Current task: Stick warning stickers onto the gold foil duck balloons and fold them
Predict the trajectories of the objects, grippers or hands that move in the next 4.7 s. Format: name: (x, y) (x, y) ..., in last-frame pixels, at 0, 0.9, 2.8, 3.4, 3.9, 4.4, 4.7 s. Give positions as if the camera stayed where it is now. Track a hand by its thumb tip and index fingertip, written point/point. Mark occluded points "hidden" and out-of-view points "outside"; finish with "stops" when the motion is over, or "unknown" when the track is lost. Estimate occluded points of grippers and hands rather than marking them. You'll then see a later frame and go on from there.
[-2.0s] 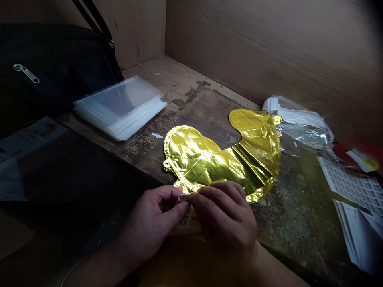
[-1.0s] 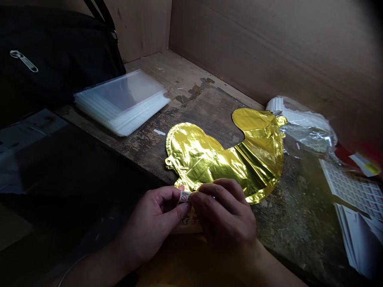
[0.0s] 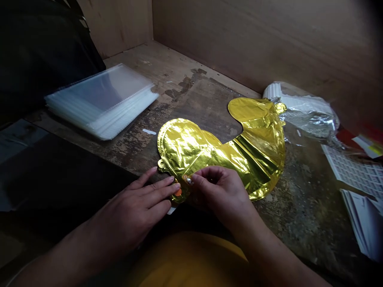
sheet of CE warning stickers: (172, 210) (172, 210) (188, 209) (184, 207) (196, 207) (213, 229) (223, 249)
gold foil duck balloon: (227, 157) (227, 157) (237, 150) (243, 118) (268, 127) (270, 129) (270, 129)
left hand: (163, 205)/(177, 206) (163, 204)/(176, 205) (183, 207)/(188, 211) (175, 198)/(180, 206) (180, 206)/(187, 211) (194, 214)/(186, 198) (200, 224)/(185, 216)
right hand: (190, 174)/(192, 183) (187, 175)/(187, 185) (206, 148)/(210, 162) (258, 125)/(256, 128) (288, 124)/(282, 127) (258, 219)/(252, 222) (272, 240)/(260, 240)

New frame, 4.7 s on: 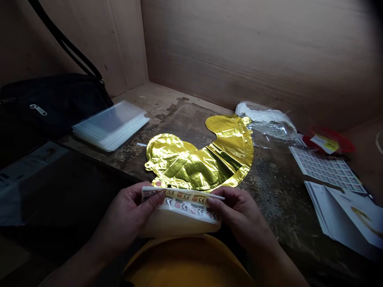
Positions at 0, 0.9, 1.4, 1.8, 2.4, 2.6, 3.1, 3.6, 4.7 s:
sheet of CE warning stickers: (181, 210) (186, 214) (183, 213) (181, 212) (179, 204) (194, 214) (192, 221) (186, 223) (178, 227)
left hand: (166, 193)/(161, 195) (176, 208)/(170, 210) (174, 205)/(169, 208) (171, 204)/(167, 208) unknown
right hand: (207, 198)/(208, 206) (208, 210)/(216, 220) (205, 207)/(208, 215) (202, 205)/(206, 215) (205, 204)/(206, 208) (200, 208)/(200, 212) (200, 210)/(200, 216) (199, 208)/(195, 207) (199, 213)/(191, 211)

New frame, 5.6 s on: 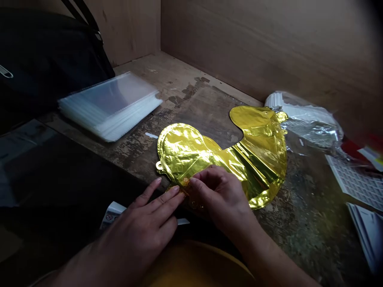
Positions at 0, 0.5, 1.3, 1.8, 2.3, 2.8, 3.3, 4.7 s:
sheet of CE warning stickers: (115, 214) (113, 216) (113, 214) (112, 214) (112, 216) (76, 226) (103, 203) (113, 190)
gold foil duck balloon: (226, 160) (226, 160) (226, 160) (226, 160) (226, 160) (225, 167) (229, 162) (263, 137)
left hand: (175, 225)/(177, 223) (173, 219)/(175, 224) (173, 217)/(175, 223) (172, 216)/(175, 222) (178, 221)/(180, 220) (154, 218)/(157, 225) (167, 208)/(169, 214) (179, 208)/(183, 218)
right hand: (192, 178)/(192, 185) (186, 179)/(186, 186) (185, 179)/(185, 188) (183, 181)/(187, 187) (202, 178)/(194, 175) (184, 195)/(175, 189) (188, 168)/(203, 184) (281, 135)/(275, 135)

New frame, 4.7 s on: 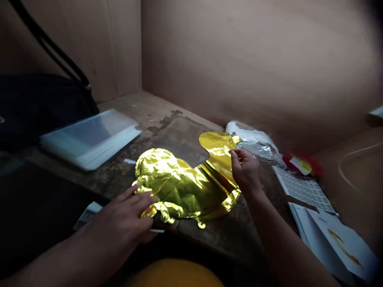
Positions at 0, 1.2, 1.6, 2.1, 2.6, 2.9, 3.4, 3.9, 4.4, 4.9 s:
sheet of CE warning stickers: (91, 215) (140, 268) (137, 270) (124, 281) (124, 282) (124, 282) (123, 283) (122, 284) (150, 243) (149, 234)
left hand: (150, 224)/(154, 233) (146, 255)/(146, 257) (149, 250)/(148, 257) (148, 247)/(144, 258) (147, 248)/(143, 255) (148, 246)/(143, 254) (147, 247)/(144, 256) (146, 247)/(144, 257) (134, 242)/(140, 249) (137, 237)/(142, 242)
right hand: (227, 156)/(226, 156) (167, 242)/(162, 230) (157, 248)/(152, 243) (161, 253)/(147, 245) (158, 249)/(150, 247) (158, 250)/(149, 240) (158, 249)/(148, 249) (158, 253)/(147, 250) (168, 207)/(170, 210) (160, 194)/(161, 200)

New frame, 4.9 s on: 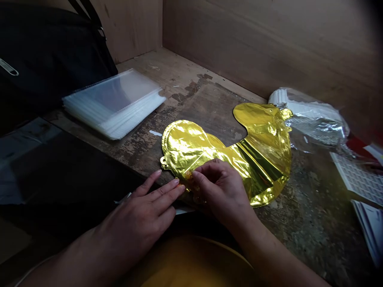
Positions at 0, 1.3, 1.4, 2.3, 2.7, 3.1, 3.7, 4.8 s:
sheet of CE warning stickers: (181, 211) (182, 211) (182, 211) (182, 211) (174, 216) (175, 222) (183, 210) (185, 208)
gold foil duck balloon: (227, 157) (227, 157) (227, 157) (227, 157) (227, 157) (229, 166) (233, 158) (236, 153)
left hand: (169, 213)/(174, 218) (173, 212)/(175, 215) (173, 212)/(175, 216) (171, 208)/(177, 212) (158, 214)/(161, 221) (159, 215)/(160, 226) (165, 205)/(166, 214) (178, 200)/(182, 203)
right hand: (194, 171)/(194, 178) (188, 175)/(189, 182) (189, 175)/(188, 181) (193, 187)/(188, 173) (185, 200)/(176, 187) (182, 194)/(175, 186) (190, 161)/(201, 177) (199, 156)/(208, 170)

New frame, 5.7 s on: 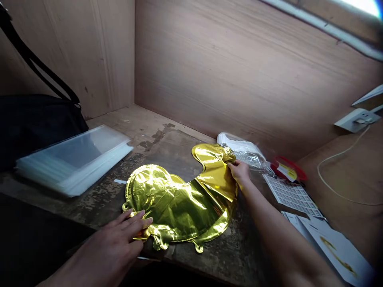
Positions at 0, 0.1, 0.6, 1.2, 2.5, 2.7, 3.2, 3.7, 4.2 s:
sheet of CE warning stickers: (144, 258) (147, 259) outside outside outside outside (135, 268) (68, 258) (66, 260)
left hand: (144, 251)/(147, 251) (143, 250)/(147, 251) (136, 277)/(140, 277) outside/(128, 284) (131, 285)/outside (132, 282)/outside (115, 271)/(124, 283) (123, 266)/(141, 263) (123, 265)/(138, 266)
right hand: (228, 155)/(230, 154) (230, 155)/(232, 153) (153, 281)/outside (160, 281)/outside (152, 285)/(141, 279) (151, 281)/(142, 286) (154, 214)/(158, 219) (151, 218)/(153, 226) (150, 221)/(150, 230)

